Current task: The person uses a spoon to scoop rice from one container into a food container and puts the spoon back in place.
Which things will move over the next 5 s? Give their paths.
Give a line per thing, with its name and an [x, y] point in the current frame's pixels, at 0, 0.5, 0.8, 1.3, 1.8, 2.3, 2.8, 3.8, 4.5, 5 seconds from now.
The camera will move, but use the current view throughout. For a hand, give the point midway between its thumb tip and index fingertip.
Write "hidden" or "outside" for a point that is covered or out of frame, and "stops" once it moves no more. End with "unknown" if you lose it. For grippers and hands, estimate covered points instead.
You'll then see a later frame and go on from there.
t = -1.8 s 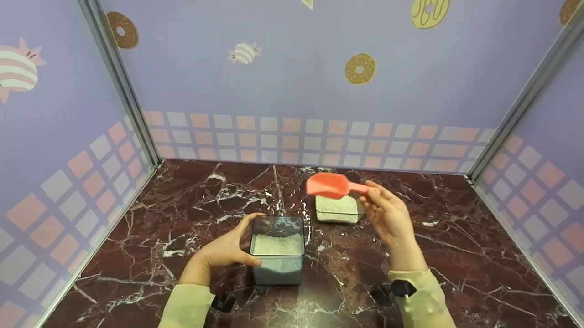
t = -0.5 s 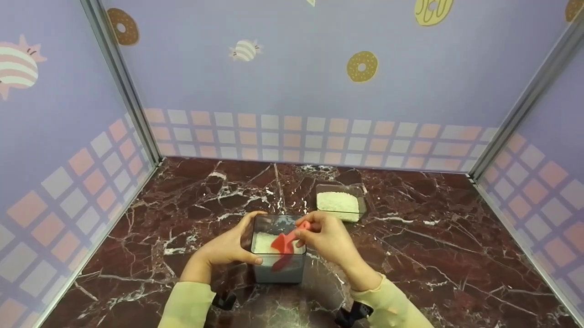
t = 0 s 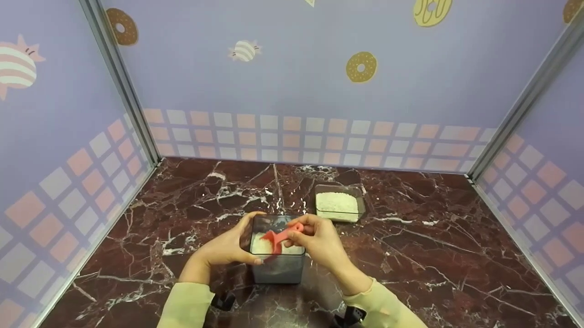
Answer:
red plastic scoop: [280, 237] [281, 235] [283, 233] [288, 228] [295, 224] [330, 195] [354, 191] [375, 182] [356, 183] [312, 212]
right hand: [284, 227] [295, 221] [301, 221] [308, 216] [314, 214] [349, 193] [372, 187] [384, 179] [378, 180] [329, 198]

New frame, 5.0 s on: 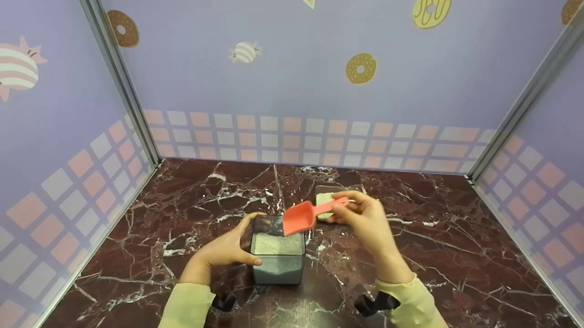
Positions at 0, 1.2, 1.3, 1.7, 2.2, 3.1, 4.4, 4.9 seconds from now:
red plastic scoop: [312, 212] [293, 237] [291, 237] [283, 236] [279, 234] [284, 232] [321, 202] [351, 191]
right hand: [329, 198] [290, 220] [289, 220] [282, 223] [282, 220] [302, 217] [338, 196] [370, 188]

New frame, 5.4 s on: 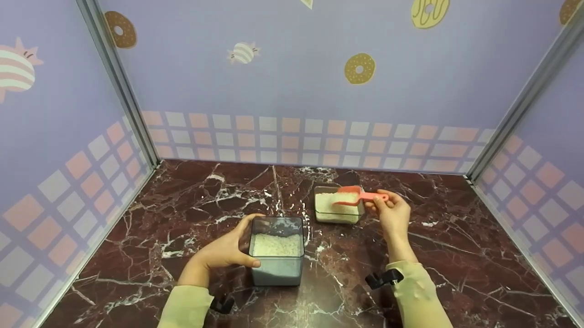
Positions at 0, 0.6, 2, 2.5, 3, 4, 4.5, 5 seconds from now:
red plastic scoop: [359, 196] [372, 192] [346, 183] [302, 216] [287, 232] [279, 232] stops
right hand: [373, 190] [381, 185] [367, 183] [321, 202] [285, 220] [281, 220] [283, 219] [296, 219]

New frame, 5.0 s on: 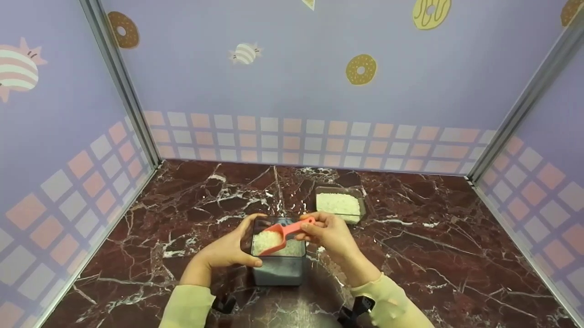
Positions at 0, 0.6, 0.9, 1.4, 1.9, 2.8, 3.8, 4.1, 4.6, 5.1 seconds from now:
red plastic scoop: [282, 234] [287, 229] [291, 226] [299, 221] [329, 196] [362, 195] [370, 188] [357, 183] [307, 219] [291, 230]
right hand: [297, 219] [306, 218] [309, 215] [320, 208] [349, 192] [375, 188] [382, 183] [378, 181] [325, 204] [292, 219]

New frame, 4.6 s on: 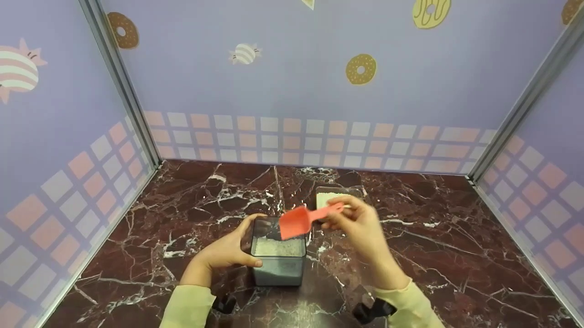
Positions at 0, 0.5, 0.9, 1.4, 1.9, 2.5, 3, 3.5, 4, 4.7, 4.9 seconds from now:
red plastic scoop: [308, 219] [291, 230] [288, 243] [280, 240] [280, 236] [282, 235] [286, 231] [294, 226] [314, 210] [357, 193] [362, 193]
right hand: [325, 204] [292, 219] [285, 231] [278, 231] [284, 223] [299, 221] [305, 219] [313, 217] [331, 203] [374, 188] [377, 188]

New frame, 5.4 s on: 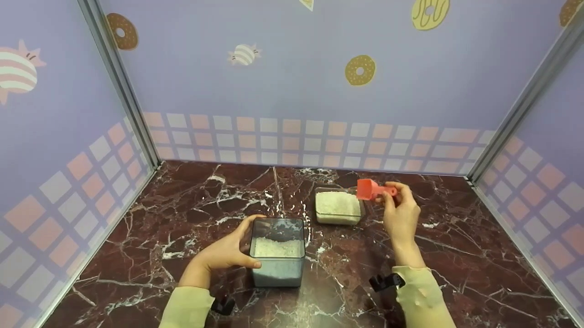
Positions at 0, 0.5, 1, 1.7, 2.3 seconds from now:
red plastic scoop: [374, 190] [369, 187] [328, 194] [285, 237] [279, 242]
right hand: [382, 184] [373, 184] [350, 190] [296, 225] [291, 233]

